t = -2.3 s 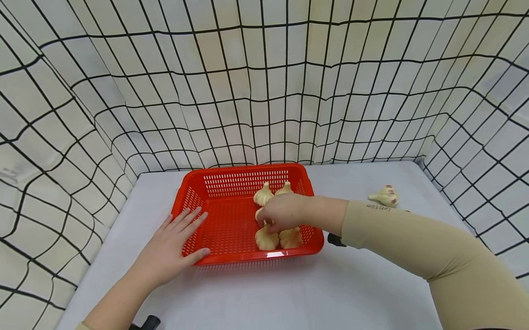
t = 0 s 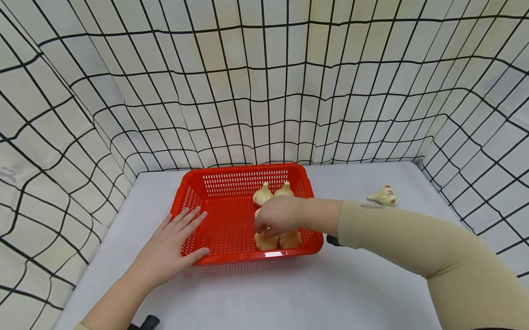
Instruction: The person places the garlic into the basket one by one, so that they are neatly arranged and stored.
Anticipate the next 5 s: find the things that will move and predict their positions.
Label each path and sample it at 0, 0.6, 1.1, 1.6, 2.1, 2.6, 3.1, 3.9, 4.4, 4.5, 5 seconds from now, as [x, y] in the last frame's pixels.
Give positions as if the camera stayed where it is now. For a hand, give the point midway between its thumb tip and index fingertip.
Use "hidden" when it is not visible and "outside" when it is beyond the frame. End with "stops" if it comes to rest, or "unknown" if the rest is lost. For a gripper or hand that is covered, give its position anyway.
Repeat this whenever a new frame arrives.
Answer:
cream garlic bulb with purple marks: [385, 196] [385, 196] [385, 196] [385, 196] [385, 196] [385, 196] [385, 196] [382, 196] [377, 197] [374, 197] [353, 205]
right hand: [254, 236] [254, 236] [256, 235] [265, 210] [299, 187] [343, 181] [361, 187] [367, 195] [364, 195] [360, 195] [340, 203]

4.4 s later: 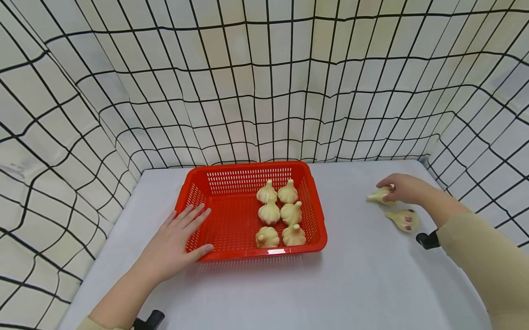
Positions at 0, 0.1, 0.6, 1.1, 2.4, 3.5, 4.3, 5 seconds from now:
cream garlic bulb with purple marks: [382, 195] [379, 195] [358, 203] [340, 216] [344, 215] [343, 202] [323, 171] [287, 164]
right hand: [368, 193] [364, 194] [344, 202] [328, 212] [332, 204] [336, 191] [318, 160] [280, 154]

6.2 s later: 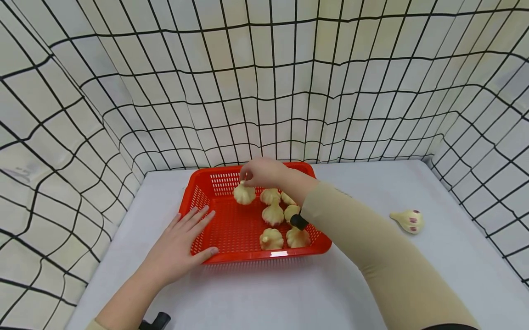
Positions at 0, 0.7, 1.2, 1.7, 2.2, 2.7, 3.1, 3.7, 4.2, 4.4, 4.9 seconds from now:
right hand: [233, 184] [237, 189] [238, 188] [237, 185] [241, 173] [266, 159] [294, 162] [340, 180] [374, 198] [380, 202] [391, 215]

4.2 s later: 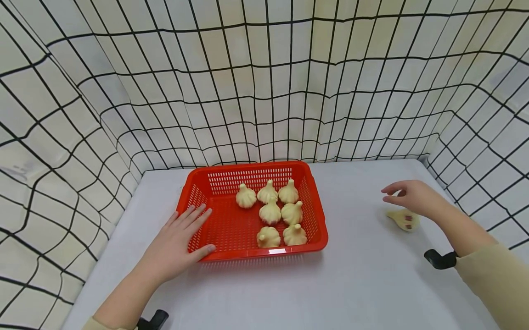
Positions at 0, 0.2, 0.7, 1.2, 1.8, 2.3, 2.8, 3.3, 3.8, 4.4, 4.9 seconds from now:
cream garlic bulb with purple marks: [404, 219] [404, 219] [403, 218] [397, 212] [370, 205] [345, 202] [341, 202] [343, 206] stops
right hand: [370, 197] [376, 201] [387, 214] [384, 210] [357, 204] [334, 203] stops

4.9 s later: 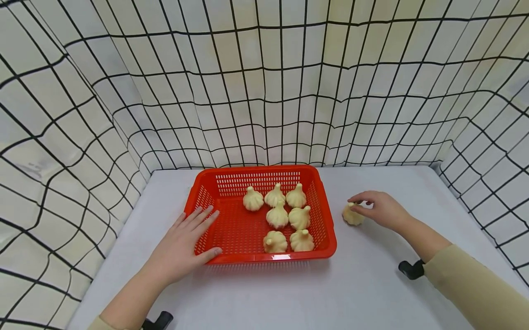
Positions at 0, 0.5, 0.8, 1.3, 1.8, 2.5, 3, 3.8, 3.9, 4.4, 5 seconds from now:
cream garlic bulb with purple marks: [353, 214] [355, 214] [355, 211] [355, 190] [337, 175] [290, 171] [266, 182] [253, 211] [253, 211] [254, 218] [254, 219]
right hand: [339, 205] [345, 205] [346, 201] [346, 181] [330, 165] [283, 161] [256, 173] [241, 200] [241, 202] stops

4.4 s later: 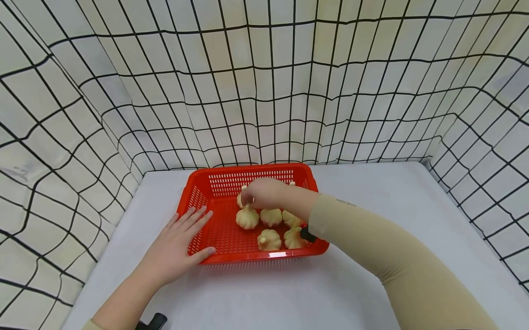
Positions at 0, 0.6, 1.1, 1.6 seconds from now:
right hand: [237, 207] [235, 205] [240, 193] [257, 183]

